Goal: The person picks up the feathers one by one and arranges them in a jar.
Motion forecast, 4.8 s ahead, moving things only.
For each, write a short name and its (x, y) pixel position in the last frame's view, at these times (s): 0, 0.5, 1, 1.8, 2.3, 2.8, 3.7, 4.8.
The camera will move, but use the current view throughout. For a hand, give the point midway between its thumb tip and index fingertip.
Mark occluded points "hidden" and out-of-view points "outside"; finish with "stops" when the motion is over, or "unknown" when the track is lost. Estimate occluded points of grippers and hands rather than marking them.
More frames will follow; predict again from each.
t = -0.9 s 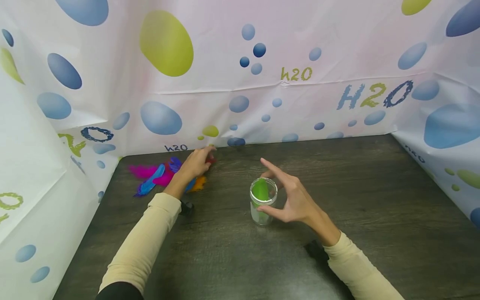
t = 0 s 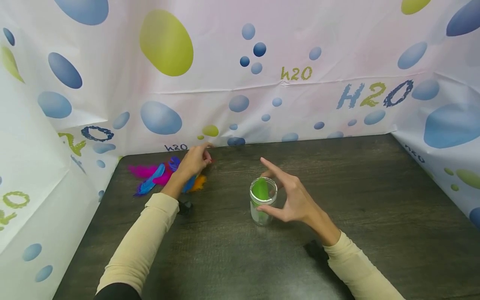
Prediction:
red feather: (208, 162) (200, 157) (195, 163) (214, 157) (222, 154) (231, 158) (248, 166) (253, 176)
left hand: (211, 153) (204, 144) (200, 135) (203, 128) (208, 118) (217, 118) (239, 124) (247, 139)

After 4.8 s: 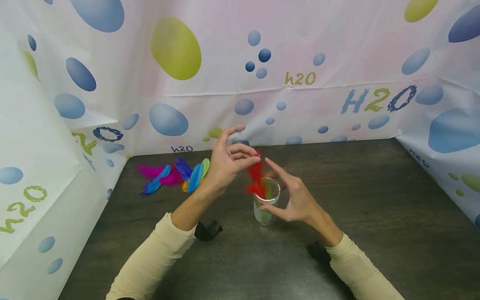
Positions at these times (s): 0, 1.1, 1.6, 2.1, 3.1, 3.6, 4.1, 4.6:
red feather: (257, 177) (265, 189) (267, 201) stops
left hand: (251, 141) (258, 156) (257, 157) (247, 162) (209, 155) (202, 156) (199, 159) (199, 163)

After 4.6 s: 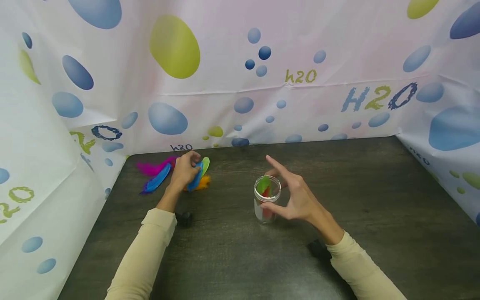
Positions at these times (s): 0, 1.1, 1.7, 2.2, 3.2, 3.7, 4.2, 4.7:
light blue feather: (196, 177) (196, 179) (201, 175) (216, 170) (236, 162) (251, 160) (258, 162) (259, 164)
left hand: (198, 162) (198, 163) (198, 156) (209, 149) (226, 134) (239, 130) (246, 134) (247, 134)

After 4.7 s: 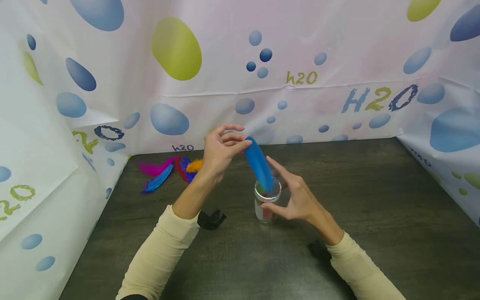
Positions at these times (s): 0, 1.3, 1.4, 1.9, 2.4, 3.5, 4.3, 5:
light blue feather: (259, 165) (264, 180) (264, 183) (267, 200) stops
fluffy orange feather: (195, 166) (195, 166) (195, 166) (195, 166) (195, 166) (195, 166) (195, 166) (211, 164)
left hand: (247, 136) (259, 155) (260, 157) (260, 156) (247, 159) (211, 159) (210, 164) (209, 164)

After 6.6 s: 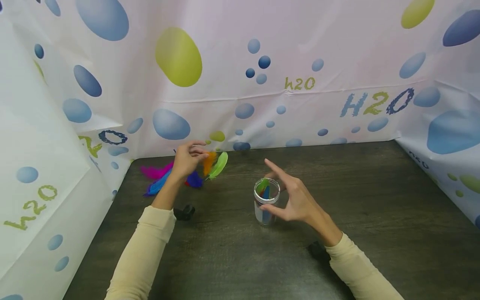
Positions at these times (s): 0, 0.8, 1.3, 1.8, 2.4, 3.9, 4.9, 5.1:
fluffy orange feather: (209, 163) (225, 157) (236, 155) (249, 161) (261, 177) (265, 186) stops
left hand: (206, 149) (215, 139) (225, 136) (237, 142) (251, 157) (258, 172) stops

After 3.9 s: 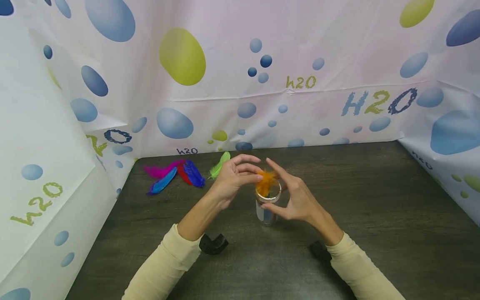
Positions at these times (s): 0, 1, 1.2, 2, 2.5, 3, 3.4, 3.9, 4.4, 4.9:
fluffy orange feather: (266, 182) (267, 183) (268, 183) (265, 182) (267, 183) (267, 182) (266, 180) (266, 181) (268, 181) (271, 210)
left hand: (260, 170) (262, 169) (262, 168) (260, 169) (264, 171) (264, 170) (262, 171) (266, 178) (265, 180) (266, 176)

